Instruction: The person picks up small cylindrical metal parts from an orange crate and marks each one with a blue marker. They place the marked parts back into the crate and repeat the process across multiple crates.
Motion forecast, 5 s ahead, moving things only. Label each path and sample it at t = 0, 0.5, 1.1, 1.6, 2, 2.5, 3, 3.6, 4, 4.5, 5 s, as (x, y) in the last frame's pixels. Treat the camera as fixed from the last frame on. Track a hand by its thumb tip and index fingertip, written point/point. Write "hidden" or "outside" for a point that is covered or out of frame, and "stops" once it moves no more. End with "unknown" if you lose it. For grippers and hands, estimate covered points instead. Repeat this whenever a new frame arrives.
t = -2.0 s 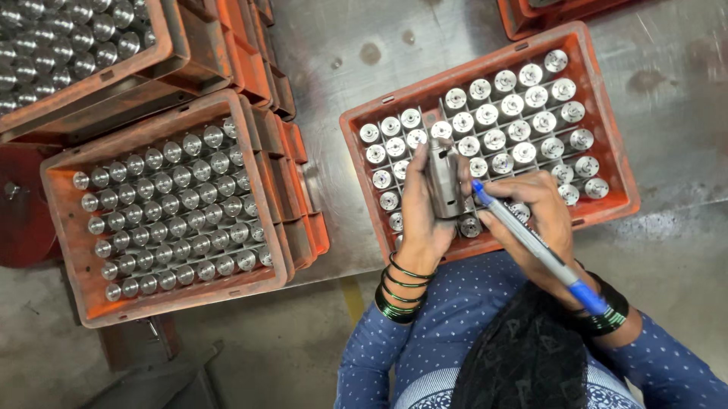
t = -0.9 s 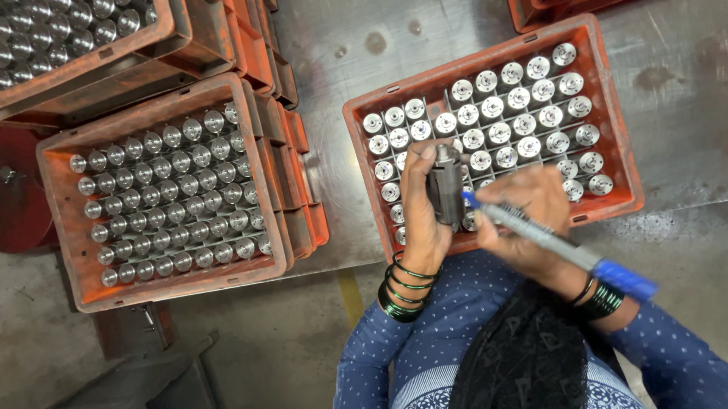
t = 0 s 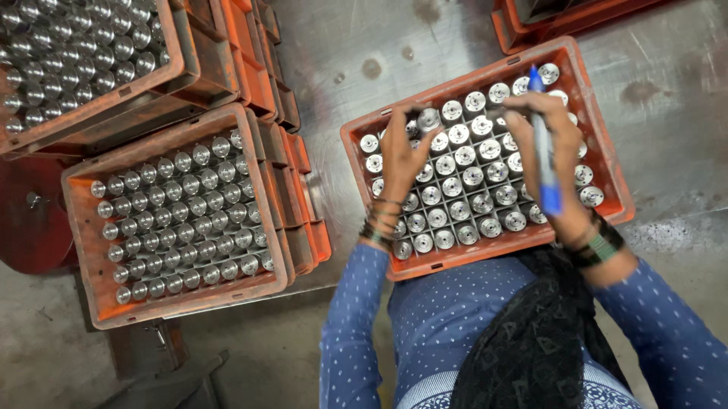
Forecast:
blue marker pen: (543, 142) (463, 117) (561, 233) (553, 243) (546, 254) (556, 168) (458, 121) (481, 111) (519, 175) (588, 222) (577, 225)
cylindrical metal part: (424, 123) (433, 111) (441, 114) (441, 114) (441, 114) (441, 114) (437, 112) (433, 118) stops
cylindrical metal part: (452, 110) (450, 109) (462, 176) (464, 191) (462, 188) (440, 177) (406, 140) (443, 99) (447, 104) (453, 112) (453, 112)
cylindrical metal part: (474, 101) (474, 101) (474, 101) (474, 101) (474, 101) (474, 101) (473, 101) (471, 101) (460, 131) (460, 179) (467, 186)
left hand: (444, 126)/(422, 107) (442, 111)/(433, 92) (442, 146)/(470, 152) (451, 159)/(464, 156) (444, 153)/(462, 154) (421, 148)/(428, 150) (414, 130)/(388, 123) (451, 96)/(440, 84) (427, 121)/(459, 119) (441, 146)/(462, 147) (439, 148)/(467, 148)
right hand: (501, 122)/(509, 107) (438, 121)/(448, 87) (515, 213)/(539, 182) (485, 209)/(500, 199) (484, 215)/(497, 205) (495, 142)/(505, 132) (427, 117)/(444, 90) (458, 107)/(472, 84) (474, 168)/(499, 145) (505, 200)/(518, 181) (491, 203)/(508, 192)

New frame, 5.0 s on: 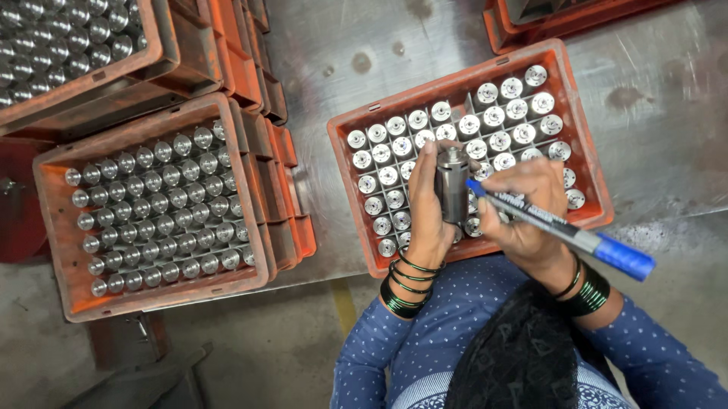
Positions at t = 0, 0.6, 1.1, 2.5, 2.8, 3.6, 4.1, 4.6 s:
blue marker pen: (557, 227) (547, 231) (488, 112) (587, 234) (565, 244) (527, 107) (545, 164) (612, 224)
cylindrical metal part: (453, 185) (454, 175) (445, 110) (454, 103) stops
cylindrical metal part: (487, 93) (487, 93) (479, 98) (469, 188) (467, 190) (477, 97) (486, 94) (486, 94)
cylindrical metal part: (511, 87) (511, 87) (511, 87) (511, 87) (511, 87) (511, 87) (496, 120) (469, 186)
left hand: (426, 146)/(454, 147) (443, 140)/(449, 143) (454, 118)/(441, 97) (441, 156)/(469, 158) (442, 156)/(464, 156) (475, 112)/(472, 84) (441, 131)/(461, 130) (456, 153)/(470, 154)
right hand: (475, 203)/(492, 193) (485, 199)/(501, 184) (468, 114)/(483, 86) (498, 206)/(509, 193) (491, 216)/(501, 203) (501, 100)/(513, 80) (493, 164)/(521, 133) (522, 204)/(536, 185)

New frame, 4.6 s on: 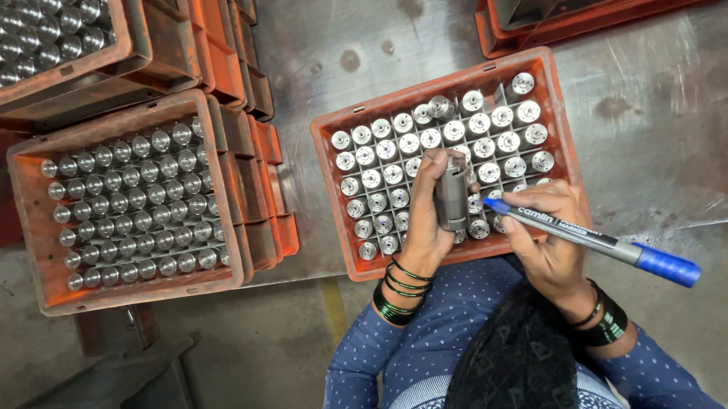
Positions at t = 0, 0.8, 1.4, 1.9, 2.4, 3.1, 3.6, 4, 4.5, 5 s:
blue marker pen: (588, 239) (545, 261) (594, 234) (582, 233) (467, 120) (516, 152) (661, 195) outside (515, 97) (516, 212)
cylindrical metal part: (440, 107) (440, 107) (440, 107) (440, 107) (440, 107) (458, 115) (441, 112) (449, 112) stops
cylindrical metal part: (452, 193) (452, 195) (448, 202) (468, 190) (403, 197) (423, 193) (628, 137) hidden hidden hidden
cylindrical metal part: (522, 83) (522, 83) (522, 83) (522, 83) (522, 83) (522, 83) (522, 83) (522, 83) (516, 92) (457, 159)
left hand: (440, 158)/(455, 160) (428, 157)/(453, 162) (429, 159)/(459, 162) (445, 169)/(467, 156) (388, 172)/(401, 165) (406, 166)/(421, 157) (470, 126)/(466, 100) (440, 112)/(430, 99) (424, 157)/(414, 148) (430, 134)/(460, 137)
right hand: (503, 214)/(517, 195) (473, 225)/(484, 214) (550, 208)/(570, 190) (550, 203)/(562, 194) (440, 121)/(463, 100) (470, 145)/(501, 128) (633, 152)/(647, 157) outside (514, 84)/(510, 66) (480, 205)/(502, 175)

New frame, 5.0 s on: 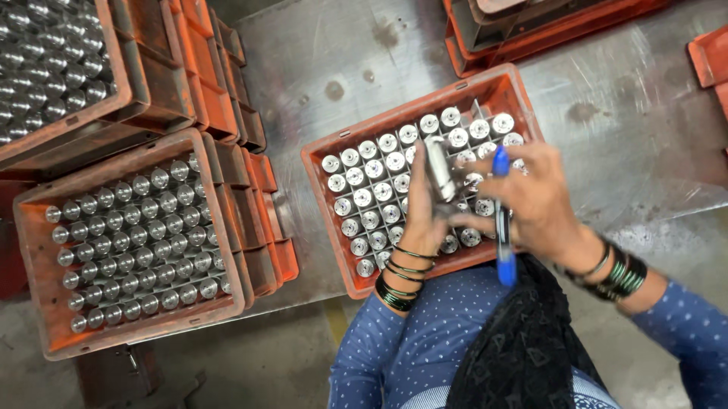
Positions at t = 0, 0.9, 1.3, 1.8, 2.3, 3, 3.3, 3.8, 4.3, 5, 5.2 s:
blue marker pen: (503, 216) (543, 267) (545, 256) (723, 150) (726, 145) (570, 239) (594, 244) (571, 275) (555, 271) (508, 122) (498, 126)
cylindrical metal part: (440, 170) (433, 220) (442, 219) (684, 105) hidden hidden hidden hidden hidden hidden hidden
cylindrical metal part: (503, 123) (503, 123) (503, 123) (503, 123) (500, 123) (446, 205) (444, 212) (438, 220) (445, 218) (485, 101) (475, 102)
left hand: (415, 151)/(444, 151) (421, 191)/(435, 186) (421, 185)/(446, 183) (479, 150)/(471, 122) (495, 123)/(504, 101) (422, 182)/(440, 182) (432, 191)/(430, 180) (429, 197)/(441, 186) (427, 189)/(442, 178) (428, 148)/(420, 135) (420, 154)/(414, 143)
right hand: (468, 213)/(485, 182) (464, 236)/(478, 223) (500, 232)/(508, 211) (677, 109)/(696, 110) (712, 88)/outside (516, 213)/(528, 188) (503, 238)/(519, 222) (475, 239)/(491, 230) (476, 237)/(492, 227) (475, 101)/(498, 84) (468, 110)/(486, 89)

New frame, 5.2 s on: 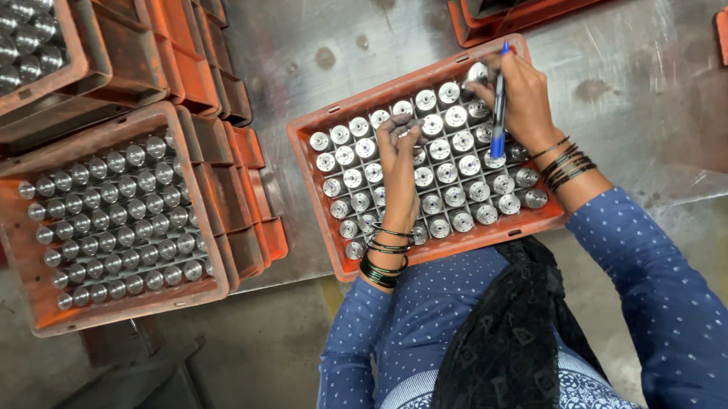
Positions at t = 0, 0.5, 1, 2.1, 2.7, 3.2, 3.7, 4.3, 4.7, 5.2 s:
blue marker pen: (500, 102) (500, 112) (525, 119) (558, 250) (578, 241) (547, 160) (500, 102) (531, 227) (577, 226) (563, 226)
cylindrical metal part: (478, 109) (480, 109) (488, 100) (441, 194) (448, 198) (464, 176) (497, 77) stops
cylindrical metal part: (455, 116) (455, 116) (455, 116) (455, 116) (455, 116) (455, 116) (455, 116) (440, 159) (441, 185) (445, 191)
left hand: (416, 131)/(410, 119) (402, 142)/(398, 131) (430, 135)/(436, 124) (436, 158)/(443, 153) (430, 153)/(456, 158) (447, 137)/(452, 126) (385, 156)/(387, 144) (415, 127)/(453, 122) (426, 150)/(452, 150) (422, 149)/(448, 151)
right hand: (470, 83)/(490, 61) (471, 113)/(494, 80) (485, 117)/(513, 84) (475, 211)/(494, 200) (478, 208)/(496, 199) (482, 146)/(508, 121) (478, 103)/(494, 80) (478, 214)/(512, 175) (481, 204)/(497, 187) (470, 199)/(485, 191)

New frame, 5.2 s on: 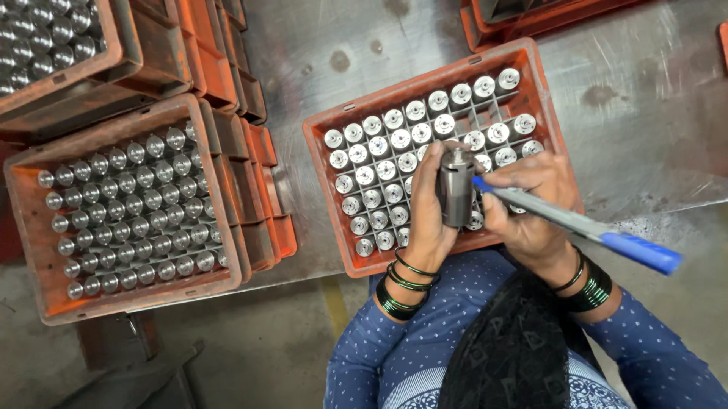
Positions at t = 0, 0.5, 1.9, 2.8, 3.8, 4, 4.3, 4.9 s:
blue marker pen: (574, 223) (552, 251) (455, 138) (576, 215) (528, 248) (530, 184) (517, 113) (515, 130)
cylindrical metal part: (457, 187) (455, 188) (513, 101) (513, 101) (513, 101) (513, 101) hidden hidden
cylindrical metal part: (444, 124) (444, 124) (447, 121) (433, 186) (434, 188) (448, 169) (487, 104) (489, 110)
left hand: (434, 147)/(459, 150) (437, 145)/(452, 143) (412, 151)/(413, 139) (415, 154)/(437, 151) (407, 148)/(432, 149) (431, 133)/(425, 114) (427, 128)/(431, 99) (414, 137)/(428, 106)
right hand: (481, 196)/(497, 187) (479, 209)/(492, 199) (436, 133)/(444, 99) (484, 204)/(503, 186) (464, 210)/(473, 198) (479, 164)/(502, 138) (480, 102)/(511, 84) (490, 109)/(513, 96)

